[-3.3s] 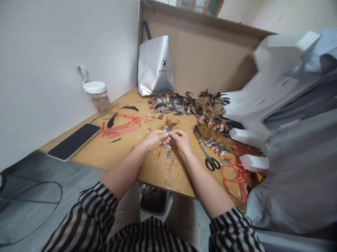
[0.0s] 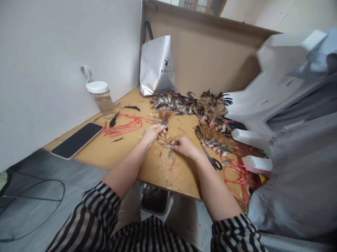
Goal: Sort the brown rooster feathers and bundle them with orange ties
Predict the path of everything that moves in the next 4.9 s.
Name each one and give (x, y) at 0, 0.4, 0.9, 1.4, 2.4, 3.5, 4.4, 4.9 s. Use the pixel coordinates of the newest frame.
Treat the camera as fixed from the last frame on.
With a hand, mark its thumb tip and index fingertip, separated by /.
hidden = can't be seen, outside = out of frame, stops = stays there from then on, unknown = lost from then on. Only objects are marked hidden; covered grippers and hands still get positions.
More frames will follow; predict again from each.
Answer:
bunch of brown rooster feathers: (164, 119) (163, 120) (169, 126) (170, 127) (164, 121) (170, 126) (169, 127) (172, 126)
left hand: (165, 126)/(166, 128) (164, 126)/(165, 127) (169, 132)/(170, 133) (171, 133)/(170, 137) (166, 127)/(166, 131) (171, 134)/(173, 134) (170, 135)/(169, 136) (172, 134)/(170, 137)
right hand: (172, 147)/(172, 147) (173, 146)/(173, 149) (175, 133)/(176, 134) unknown

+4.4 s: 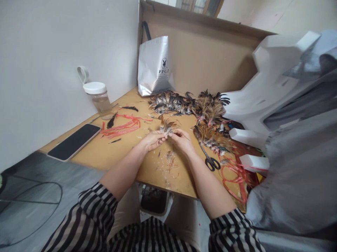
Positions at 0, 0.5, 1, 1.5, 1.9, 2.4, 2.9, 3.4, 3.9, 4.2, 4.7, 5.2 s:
bunch of brown rooster feathers: (167, 127) (170, 126) (168, 126) (168, 128) (170, 127) (161, 121) (161, 122) (165, 126) (166, 125) (170, 128) (171, 132) (172, 130)
left hand: (168, 135)/(167, 136) (170, 134)/(168, 137) (169, 133)/(167, 136) (168, 137)/(168, 136) (171, 137)/(170, 139) (166, 129)/(165, 130) (166, 129)/(166, 130) (169, 135)/(170, 135) (170, 135)/(169, 137) (172, 137)/(171, 141) (174, 143)/(171, 148) (170, 142)/(169, 146)
right hand: (170, 134)/(170, 134) (171, 133)/(170, 135) (171, 133)/(173, 135) (170, 136)/(171, 134) (172, 133)/(174, 137) (168, 146)/(172, 150) (172, 146)/(173, 149) (174, 131)/(174, 132) (172, 131)/(171, 133) (171, 134)/(173, 137) (170, 140)/(173, 141) (167, 136)/(168, 137)

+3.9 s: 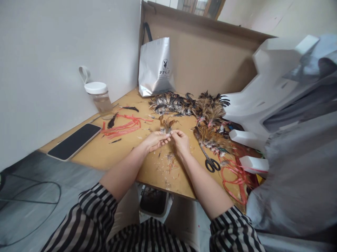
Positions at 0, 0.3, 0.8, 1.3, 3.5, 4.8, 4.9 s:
bunch of brown rooster feathers: (167, 126) (171, 128) (172, 132) (172, 131) (159, 130) (168, 124) (169, 125)
orange plastic tie: hidden hidden hidden hidden (138, 113) (174, 124) (175, 123)
left hand: (170, 136)/(170, 138) (172, 138)/(172, 142) (174, 143)/(171, 149) (170, 142)/(169, 147) (165, 128)/(167, 132) (167, 135)/(169, 135) (168, 136)/(170, 137)
right hand: (172, 131)/(171, 133) (172, 135)/(174, 138) (171, 140)/(173, 142) (167, 137)/(169, 137) (148, 116)/(150, 118) (173, 135)/(171, 136) (173, 136)/(171, 136)

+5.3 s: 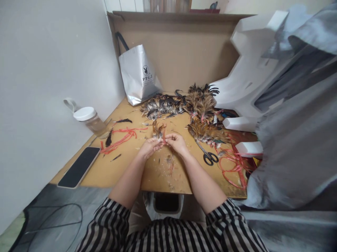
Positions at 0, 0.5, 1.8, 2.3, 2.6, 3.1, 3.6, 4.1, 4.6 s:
bunch of brown rooster feathers: (158, 131) (158, 131) (154, 129) (154, 130) (158, 131) (158, 130) (159, 130) (158, 130) (143, 130)
orange plastic tie: (164, 134) (163, 139) (166, 135) (162, 142) (162, 151) (162, 149) (162, 154) (163, 152) (165, 136)
left hand: (161, 140)/(163, 141) (162, 141)/(163, 142) (157, 138)/(160, 138) (158, 139)/(162, 139) (161, 140)/(164, 142) (161, 140)/(164, 141) (162, 141)/(164, 143) (162, 140)/(163, 143) (149, 138)/(150, 136)
right hand: (165, 140)/(165, 138) (166, 142)/(164, 139) (171, 134)/(170, 136) (169, 138)/(169, 140) (168, 139)/(167, 142) (168, 138)/(168, 139) (165, 140)/(165, 141) (164, 139)/(165, 140) (181, 131)/(182, 131)

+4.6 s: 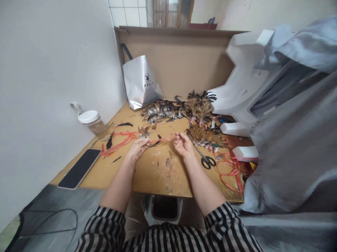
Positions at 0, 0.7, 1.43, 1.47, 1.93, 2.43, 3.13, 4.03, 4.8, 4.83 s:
bunch of brown rooster feathers: (144, 133) (141, 126) (163, 137) (163, 137) (166, 143) (163, 139) (159, 133) (166, 138) (172, 157) (170, 150)
orange plastic tie: (164, 139) (158, 137) (170, 139) (170, 138) (167, 145) (165, 145) (162, 144) (162, 146) (164, 154) (166, 155)
left hand: (150, 140)/(150, 139) (146, 138)/(146, 138) (166, 146)/(165, 148) (166, 146)/(165, 148) (166, 150)/(164, 154) unknown
right hand: (180, 134)/(181, 134) (179, 136)/(180, 136) (178, 136)/(179, 136) (178, 136)/(179, 136) (174, 139)/(174, 138) (169, 147)/(169, 147) (167, 142)/(168, 142) (164, 145)/(165, 146) (163, 151)/(163, 150) (163, 150)/(164, 150)

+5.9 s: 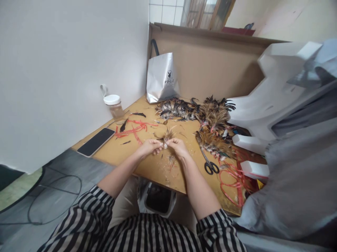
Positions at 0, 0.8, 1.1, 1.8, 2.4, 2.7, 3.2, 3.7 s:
right hand: (166, 143)/(168, 143) (166, 145)/(166, 145) (165, 146)/(165, 148) (164, 146)/(164, 147) (166, 147)/(163, 144) (166, 149)/(163, 148) stops

